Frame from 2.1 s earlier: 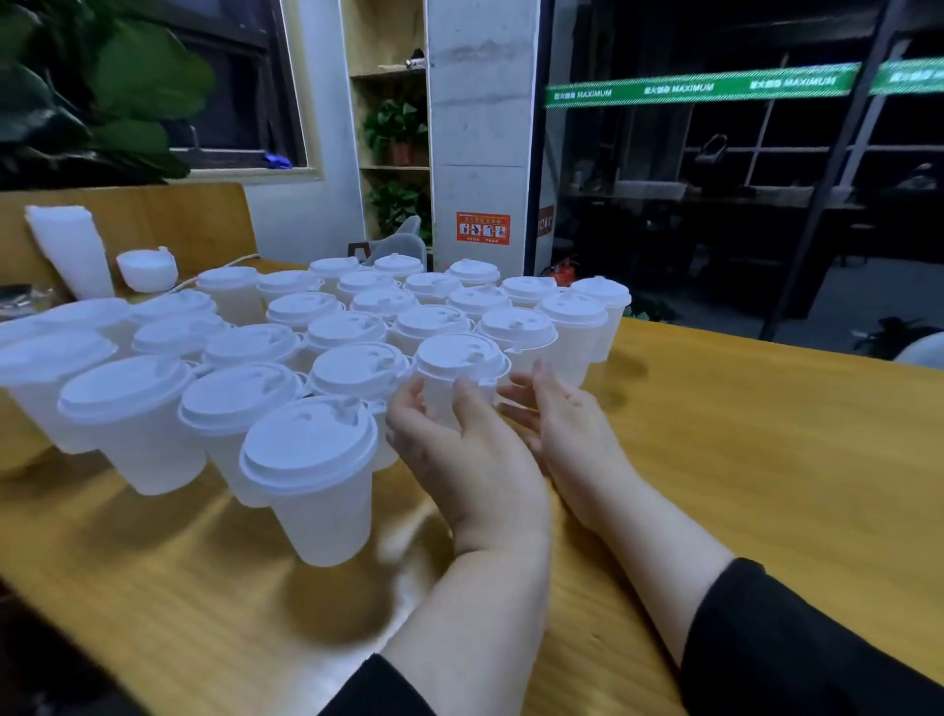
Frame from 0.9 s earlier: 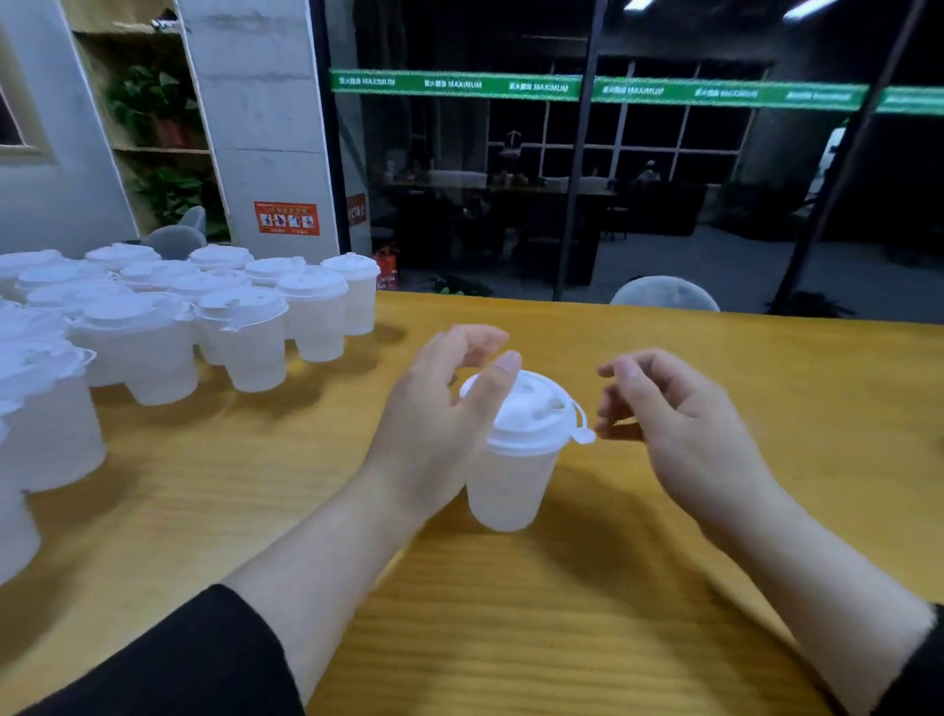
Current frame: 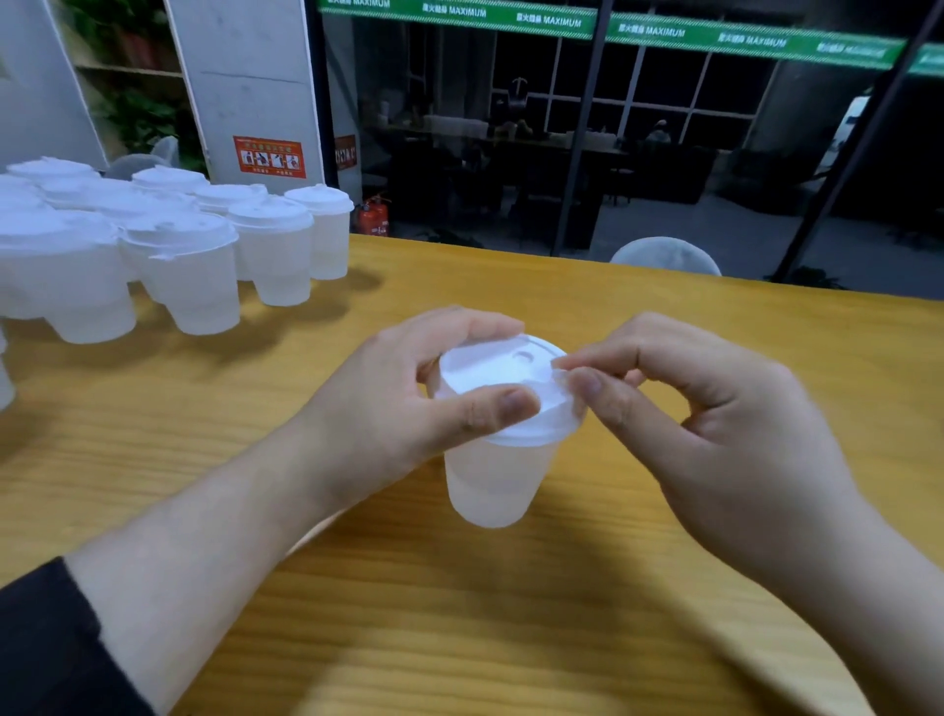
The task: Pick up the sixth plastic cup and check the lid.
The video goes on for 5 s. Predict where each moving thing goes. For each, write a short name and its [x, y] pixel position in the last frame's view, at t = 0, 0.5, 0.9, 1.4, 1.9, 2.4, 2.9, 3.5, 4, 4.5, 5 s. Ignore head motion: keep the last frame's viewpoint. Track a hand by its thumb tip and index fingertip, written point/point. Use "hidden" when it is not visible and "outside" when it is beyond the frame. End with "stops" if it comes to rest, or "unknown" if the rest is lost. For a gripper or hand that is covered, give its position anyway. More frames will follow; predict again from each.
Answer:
translucent plastic cup with white lid: [501, 434] [498, 434] [501, 432] [493, 423] [515, 377] [519, 377] [492, 322] [649, 244] hidden outside outside
left hand: [526, 395]/[532, 334] [532, 405]/[533, 335] [536, 407]/[534, 328] [427, 291]/[482, 352] [490, 316]/[544, 362] [495, 329]/[527, 375] [450, 271]/[459, 327] outside/[779, 74] unknown
right hand: [578, 378]/[561, 387] [578, 401]/[548, 375] [602, 366]/[568, 330] [456, 457]/[447, 319] [522, 318]/[533, 228] [558, 307]/[529, 246] [545, 280]/[537, 241] [742, 355]/[586, 360] outside/[756, 492] outside outside

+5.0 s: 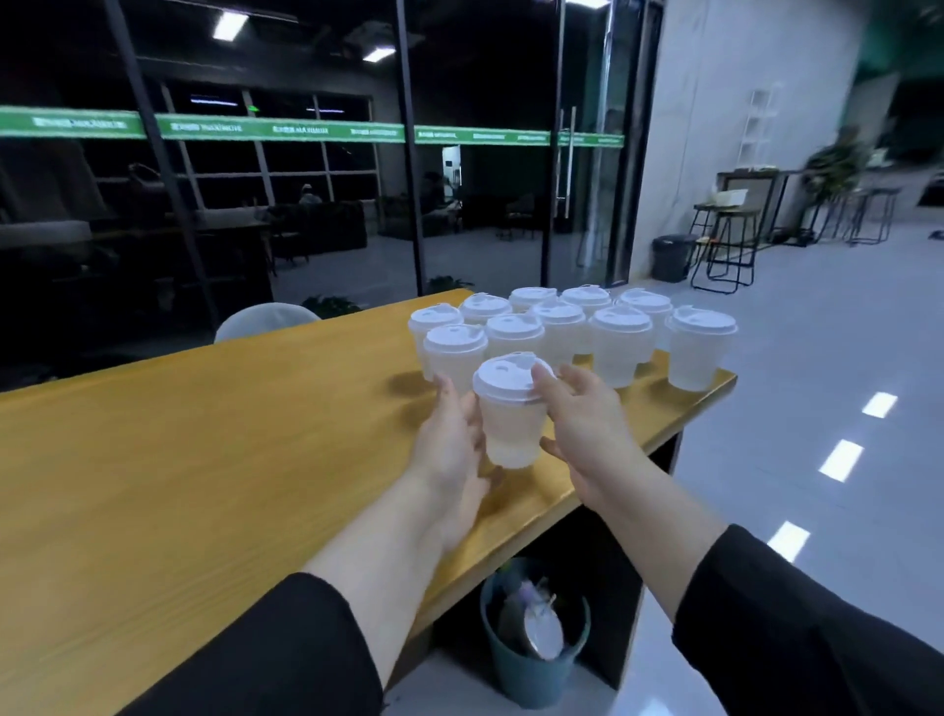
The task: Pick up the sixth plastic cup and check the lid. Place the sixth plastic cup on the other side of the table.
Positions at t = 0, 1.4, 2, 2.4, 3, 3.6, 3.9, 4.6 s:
left hand: [443, 373]/[515, 381] outside/[20, 450] outside outside outside outside outside outside
right hand: [536, 362]/[552, 364] [170, 363]/[152, 389] outside outside outside outside outside outside

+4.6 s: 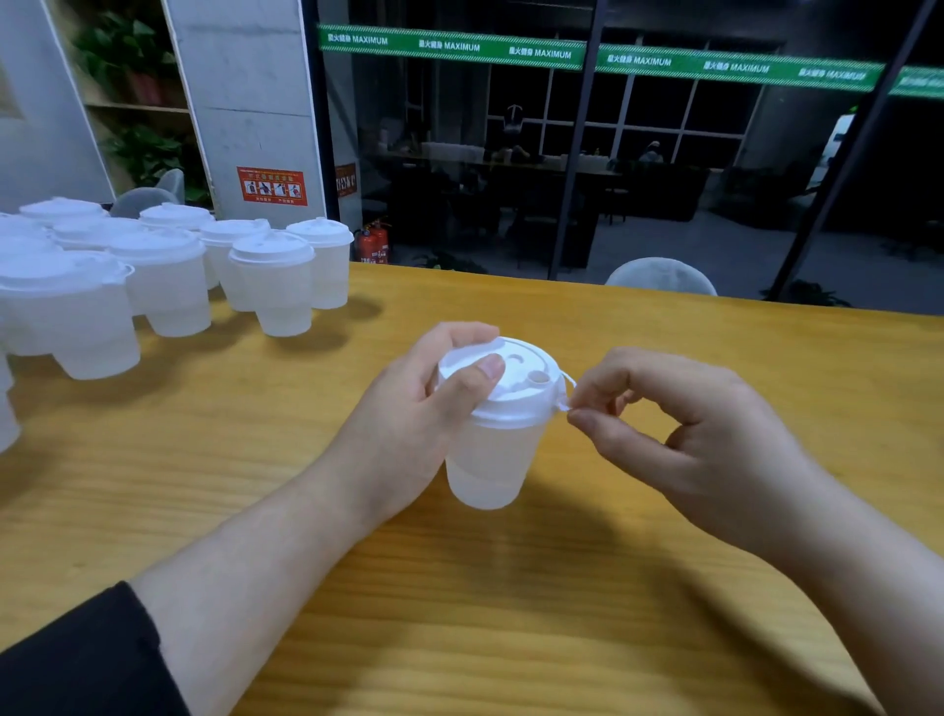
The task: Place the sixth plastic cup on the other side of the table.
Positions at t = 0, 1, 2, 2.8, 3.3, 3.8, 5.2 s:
translucent plastic cup with white lid: [497, 425] [503, 432] [514, 383] [484, 373] [498, 361] [538, 329] outside
left hand: [497, 362]/[509, 340] [504, 363]/[522, 339] [465, 319]/[524, 344] [455, 347]/[487, 377] [437, 322]/[473, 361] [491, 185]/[460, 260] outside
right hand: [576, 420]/[573, 423] [546, 407]/[552, 400] [500, 350]/[543, 256] [458, 323]/[493, 262] [487, 304]/[510, 263] [658, 281]/[578, 281] outside

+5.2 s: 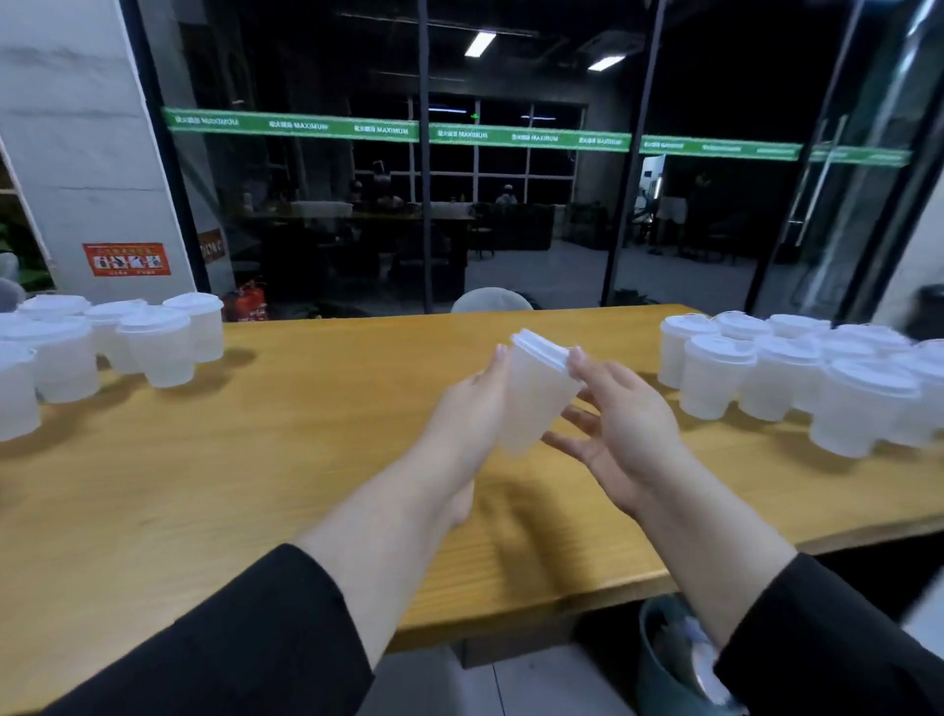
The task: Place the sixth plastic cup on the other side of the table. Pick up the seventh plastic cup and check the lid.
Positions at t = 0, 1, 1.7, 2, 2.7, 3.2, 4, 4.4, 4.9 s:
translucent plastic cup with white lid: [534, 391] outside outside outside hidden hidden hidden hidden hidden
translucent plastic cup with white lid: [159, 345] [159, 345] [159, 345] [159, 345] [159, 345] [159, 345] [255, 374] [313, 396] [311, 397]
left hand: [505, 345]/[524, 370] outside/[941, 420] outside [829, 387]/[848, 425] [88, 401]/[117, 420] [101, 336]/[105, 343] [218, 321]/[253, 340] [290, 355]/[306, 354] [286, 360]/[314, 353]
right hand: [567, 344]/[574, 367] outside outside outside/[911, 417] [211, 367]/[206, 378] [179, 333]/[182, 336] [256, 359]/[272, 356] [337, 369]/[345, 378] [360, 359]/[349, 359]

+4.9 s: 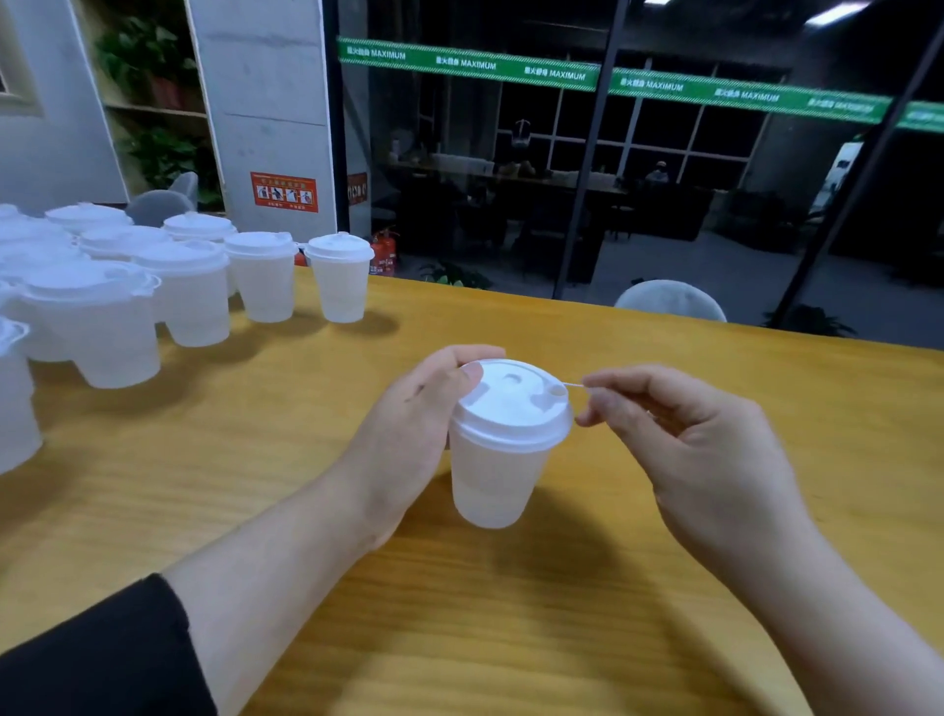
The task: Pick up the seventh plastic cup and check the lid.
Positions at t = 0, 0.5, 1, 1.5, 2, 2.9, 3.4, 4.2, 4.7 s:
translucent plastic cup with white lid: [501, 443] [526, 466] [529, 469] [521, 467] [510, 460] [522, 402] [535, 410] [779, 273] hidden
left hand: [472, 369]/[512, 362] [511, 384]/[544, 375] [514, 384]/[544, 374] [447, 326]/[512, 351] [490, 393]/[535, 406] [481, 358]/[509, 394] [501, 355]/[521, 393] outside/[718, 61] unknown
right hand: [599, 397]/[587, 397] [592, 405]/[581, 418] [625, 426]/[580, 424] [569, 408]/[577, 356] [469, 474]/[527, 338] [548, 354]/[550, 300] [555, 366]/[551, 296] [887, 332]/[675, 322] outside

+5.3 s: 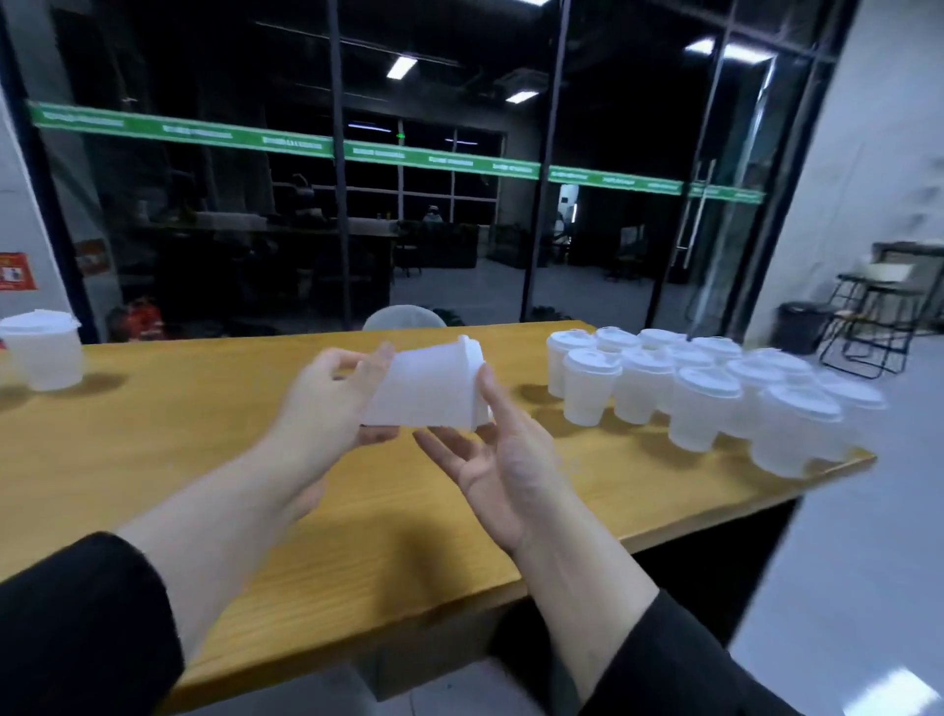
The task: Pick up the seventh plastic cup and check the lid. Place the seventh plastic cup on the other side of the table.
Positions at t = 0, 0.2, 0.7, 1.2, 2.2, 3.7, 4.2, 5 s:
translucent plastic cup with white lid: [428, 385] [525, 413] [651, 426] [659, 410] hidden hidden hidden hidden
translucent plastic cup with white lid: [46, 350] [46, 350] [46, 350] [46, 350] [46, 350] [173, 421] [167, 419] [178, 425]
left hand: [391, 342]/[388, 368] [481, 394]/[500, 411] [620, 384]/[635, 402] [614, 375]/[613, 387] outside [126, 371]/[159, 384] [140, 374]/[164, 366] [150, 383]/[180, 373]
right hand: [473, 370]/[455, 378] [533, 376]/[564, 360] [656, 402]/[690, 387] [715, 405]/[697, 412] [65, 381]/[75, 367] [213, 413]/[197, 422] [215, 393]/[208, 385] [214, 382]/[200, 384]

